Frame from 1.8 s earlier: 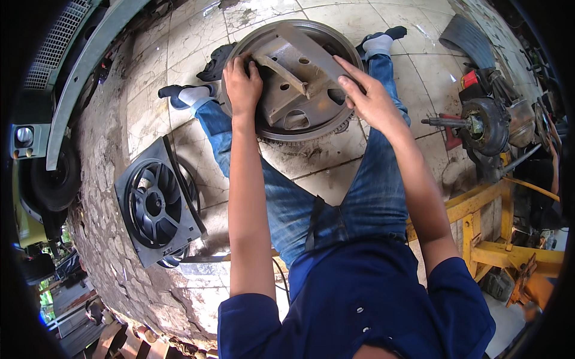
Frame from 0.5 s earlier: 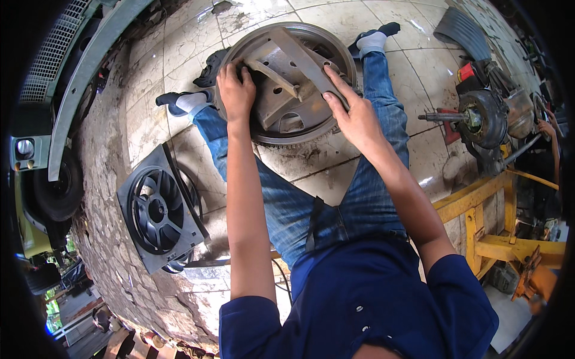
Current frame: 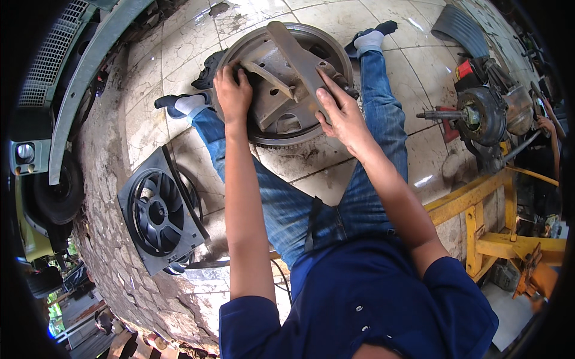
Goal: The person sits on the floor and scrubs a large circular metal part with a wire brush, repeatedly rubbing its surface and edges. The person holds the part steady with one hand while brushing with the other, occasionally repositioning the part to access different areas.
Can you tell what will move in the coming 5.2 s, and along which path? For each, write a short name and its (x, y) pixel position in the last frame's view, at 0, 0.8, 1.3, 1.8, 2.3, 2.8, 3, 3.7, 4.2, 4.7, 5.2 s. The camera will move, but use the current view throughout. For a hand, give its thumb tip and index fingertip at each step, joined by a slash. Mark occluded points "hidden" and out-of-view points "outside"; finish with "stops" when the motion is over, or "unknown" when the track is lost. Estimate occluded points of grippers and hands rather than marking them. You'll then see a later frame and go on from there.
long flat wooden wire brush: (305, 66) (298, 71) (286, 68) (289, 68) (295, 74) (296, 77) (286, 66) (304, 77) (302, 62) (290, 60) (287, 64)
right hand: (317, 91)/(316, 73) (313, 99)/(310, 81) (303, 93)/(299, 76) (307, 92)/(302, 78) (311, 101)/(308, 83) (314, 104)/(309, 86) (305, 90)/(301, 74) (321, 103)/(317, 86) (315, 85)/(312, 72) (304, 82)/(302, 69) (301, 88)/(299, 74)

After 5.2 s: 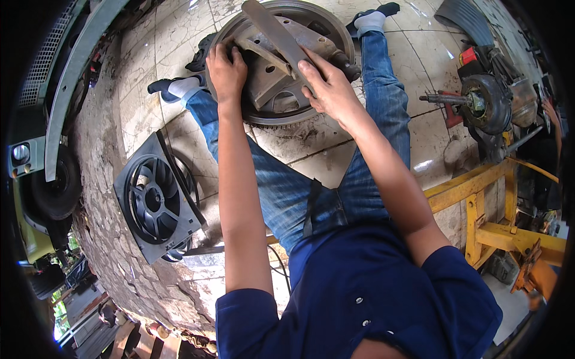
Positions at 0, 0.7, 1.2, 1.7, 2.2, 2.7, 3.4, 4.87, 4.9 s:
long flat wooden wire brush: (283, 40) (288, 43) (296, 33) (300, 30) (297, 34) (287, 44) (278, 39) (301, 36) (301, 37)
right hand: (299, 65)/(296, 52) (305, 66)/(302, 53) (309, 55)/(308, 44) (312, 50)/(312, 41) (307, 55)/(307, 43) (301, 65)/(299, 51) (295, 58)/(293, 50) (314, 51)/(309, 47) (315, 53)/(311, 48)

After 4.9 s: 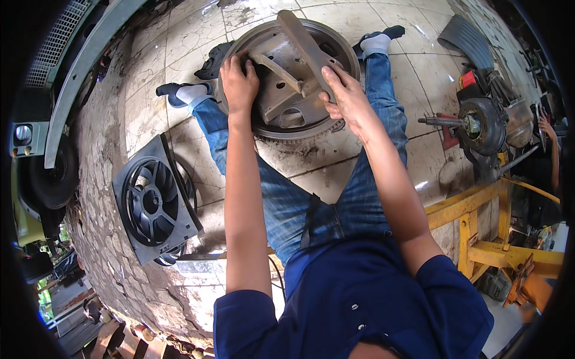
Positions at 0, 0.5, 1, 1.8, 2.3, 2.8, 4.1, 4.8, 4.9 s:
long flat wooden wire brush: (312, 54) (307, 52) (298, 52) (297, 58) (305, 52) (319, 49) (295, 57) (315, 61) (314, 61)
right hand: (324, 70)/(319, 64) (317, 73)/(315, 65) (308, 74)/(307, 62) (310, 83)/(308, 68) (317, 75)/(316, 64) (329, 71)/(326, 60) (309, 79)/(306, 67) (323, 85)/(323, 71) (322, 86)/(323, 71)

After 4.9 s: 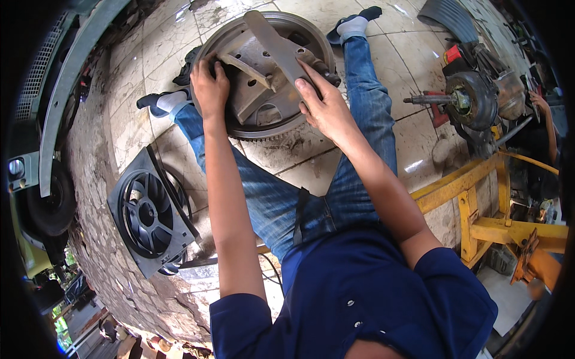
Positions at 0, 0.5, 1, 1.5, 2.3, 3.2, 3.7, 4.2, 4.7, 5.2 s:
long flat wooden wire brush: (284, 56) (270, 63) (274, 64) (268, 60) (271, 63) (289, 57) (268, 65) (274, 65) (290, 57) (299, 53)
right hand: (294, 81)/(295, 65) (286, 90)/(283, 73) (290, 91)/(287, 75) (283, 85)/(281, 72) (284, 89)/(285, 71) (299, 84)/(301, 63) (283, 93)/(285, 70) (289, 92)/(289, 73) (300, 80)/(301, 63) (307, 73)/(309, 61)

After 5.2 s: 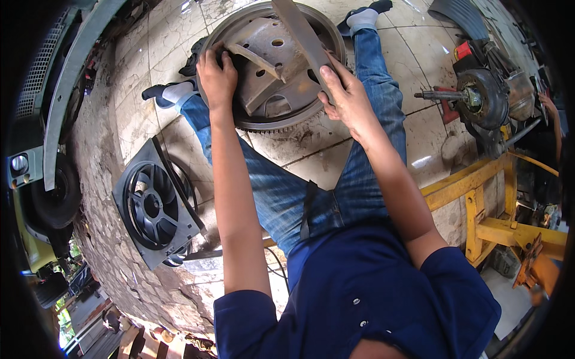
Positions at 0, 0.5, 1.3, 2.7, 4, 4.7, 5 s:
long flat wooden wire brush: (309, 44) (294, 48) (270, 46) (286, 43) (274, 43) (295, 66) (274, 29)
left hand: (224, 53)/(220, 43) (225, 53)/(221, 42) (224, 54)/(221, 43) (224, 53)/(221, 43) (241, 9)/(234, 3) (309, 23)/(299, 14) outside
right hand: (318, 64)/(319, 52) (304, 77)/(306, 58) (283, 70)/(283, 52) (296, 69)/(301, 51) (300, 80)/(291, 47) (281, 84)/(282, 35) (248, 32)/(258, 2)

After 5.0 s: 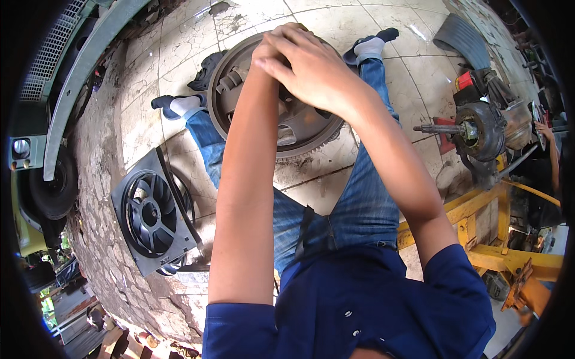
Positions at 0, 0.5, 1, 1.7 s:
long flat wooden wire brush: (287, 63) (316, 99) (318, 124) hidden
left hand: (306, 30)/(311, 25) (330, 34)/(320, 28) (328, 42)/(315, 36) (316, 38)/(307, 27)
right hand: (263, 64)/(275, 33) (313, 119)/(315, 84) (314, 136)/(310, 104) (299, 100)/(298, 68)

